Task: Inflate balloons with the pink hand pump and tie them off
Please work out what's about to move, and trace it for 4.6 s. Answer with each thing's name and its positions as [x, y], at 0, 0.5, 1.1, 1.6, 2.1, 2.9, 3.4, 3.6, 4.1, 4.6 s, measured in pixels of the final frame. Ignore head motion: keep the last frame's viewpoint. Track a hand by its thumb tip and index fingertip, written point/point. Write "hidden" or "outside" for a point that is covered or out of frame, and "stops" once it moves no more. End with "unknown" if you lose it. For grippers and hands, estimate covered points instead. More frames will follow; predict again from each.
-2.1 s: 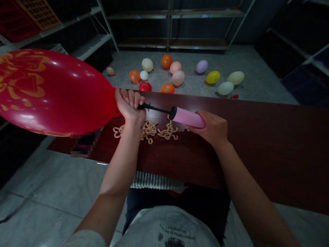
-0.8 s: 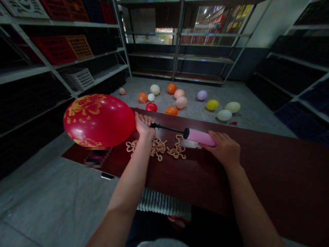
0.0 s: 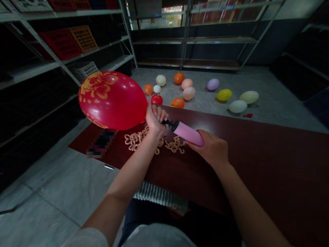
red balloon with gold print: [113, 100] [108, 105] [81, 114] [91, 101] [110, 99] [85, 111] [98, 100] [112, 99] [97, 105] [91, 114]
pink hand pump: [186, 132] [187, 130] [196, 129] [189, 132] [187, 129] [194, 129] [189, 131] [190, 132] [190, 130] [200, 131]
left hand: [148, 101]/[154, 115] [145, 101]/[151, 115] [124, 101]/[131, 113] [133, 98]/[141, 113] [147, 99]/[154, 115] [123, 99]/[130, 112] [139, 98]/[147, 114] [152, 101]/[158, 118] [141, 101]/[145, 114] [132, 103]/[136, 114]
right hand: [187, 141]/[197, 132] [190, 139]/[198, 128] [203, 136]/[212, 126] [190, 140]/[199, 130] [188, 138]/[199, 129] [200, 136]/[209, 126] [189, 140]/[199, 130] [189, 141]/[199, 131] [191, 139]/[201, 127] [205, 138]/[213, 128]

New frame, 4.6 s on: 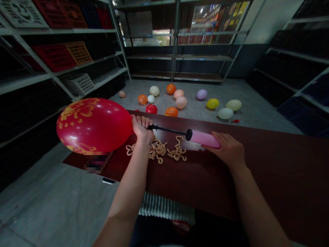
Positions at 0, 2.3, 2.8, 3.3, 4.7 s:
red balloon with gold print: [95, 126] [193, 33] [148, 5] outside hidden
pink hand pump: [199, 137] [205, 131] [195, 130] stops
left hand: [134, 113]/[139, 124] [207, 89]/[208, 97] unknown
right hand: [204, 144]/[210, 134] [198, 138]/[201, 135] [194, 141]/[198, 133] [190, 143]/[195, 134] [194, 140]/[197, 135]

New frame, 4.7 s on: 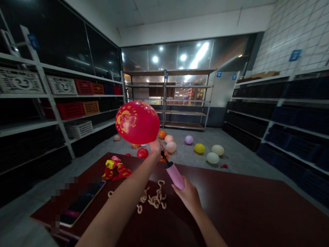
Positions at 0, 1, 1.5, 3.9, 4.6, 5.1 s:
red balloon with gold print: hidden [144, 104] [134, 127] [169, 143] [174, 155] [169, 154]
pink hand pump: [174, 174] [182, 172] [178, 175] [137, 168] stops
right hand: [174, 184]/[178, 178] [181, 180]/[186, 176] [177, 182]/[181, 168] [163, 175]/[151, 166] [178, 183]/[174, 180] [178, 180]/[175, 180]

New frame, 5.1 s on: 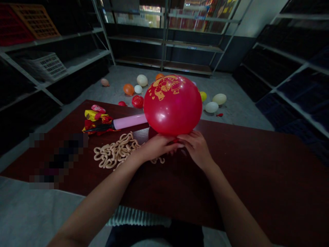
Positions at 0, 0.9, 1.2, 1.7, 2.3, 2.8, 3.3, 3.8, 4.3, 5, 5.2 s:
red balloon with gold print: [172, 105] [193, 94] [196, 95] [195, 96] [192, 96] [179, 104] [178, 105] [173, 106] [174, 108] [189, 108] [191, 106]
beige cord tie: hidden hidden hidden [167, 135] [167, 123] [168, 140] [188, 136] [186, 138] [185, 141] [172, 136] [176, 136]
left hand: [182, 146]/[177, 150] [166, 148]/[164, 145] [167, 154]/[166, 152] [165, 128]/[164, 128] [167, 123]/[163, 121] [166, 123]/[166, 130] [179, 144]/[192, 139] [178, 145]/[188, 140] [176, 145]/[183, 141] [175, 128]/[177, 127] [180, 133]/[181, 129]
right hand: [181, 138]/[176, 138] [193, 132]/[188, 130] [193, 132]/[188, 130] [193, 132]/[187, 130] [190, 133]/[184, 132] [180, 139]/[175, 137] [181, 138]/[175, 135] [178, 141]/[174, 139] [181, 145]/[177, 131] [172, 144]/[169, 140] [170, 144]/[171, 140]

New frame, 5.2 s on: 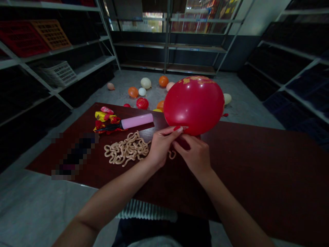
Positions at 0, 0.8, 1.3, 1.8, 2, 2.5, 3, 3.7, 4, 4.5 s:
red balloon with gold print: [194, 105] [192, 104] [172, 103] [186, 103] [177, 104] [183, 107] [182, 108] [184, 102] [182, 101] [185, 105]
beige cord tie: [180, 134] [192, 131] [191, 135] [187, 135] [183, 135] [191, 146] [185, 133] [197, 131] [195, 131] [197, 132]
left hand: [184, 130]/[185, 127] [185, 131]/[188, 133] [186, 142]/[188, 145] [183, 135]/[182, 135] [179, 129]/[177, 131] [189, 144]/[188, 144] [182, 132]/[176, 126] [188, 137]/[195, 127] [185, 136]/[196, 129] [186, 137]/[193, 130]
right hand: [174, 141]/[175, 138] [198, 130]/[199, 137] [193, 132]/[194, 138] [192, 130]/[190, 138] [185, 138]/[184, 133] [189, 136]/[185, 132] [181, 138]/[179, 137] [191, 132]/[190, 130] [191, 133]/[190, 137] [189, 132]/[190, 134]

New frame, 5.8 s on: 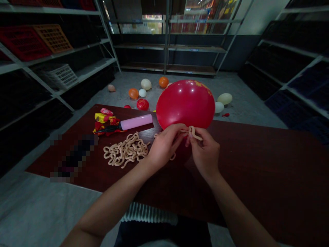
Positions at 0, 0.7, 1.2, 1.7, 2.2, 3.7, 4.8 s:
red balloon with gold print: [186, 106] [187, 104] [187, 105] [190, 102] [186, 101] [193, 103] [194, 102]
beige cord tie: [193, 132] [191, 133] [186, 133] [182, 127] [176, 129] [178, 128] [183, 131]
left hand: [184, 136]/[187, 130] [184, 134]/[185, 131] [183, 132]/[183, 135] [180, 133]/[181, 124] [174, 125]/[174, 128] [169, 121]/[171, 130] [177, 127]/[179, 127]
right hand: [189, 133]/[187, 132] [191, 133]/[189, 132] [188, 137]/[184, 132] [183, 131]/[181, 131] [179, 132]/[178, 134] [183, 136]/[179, 129] [184, 136]/[183, 132]

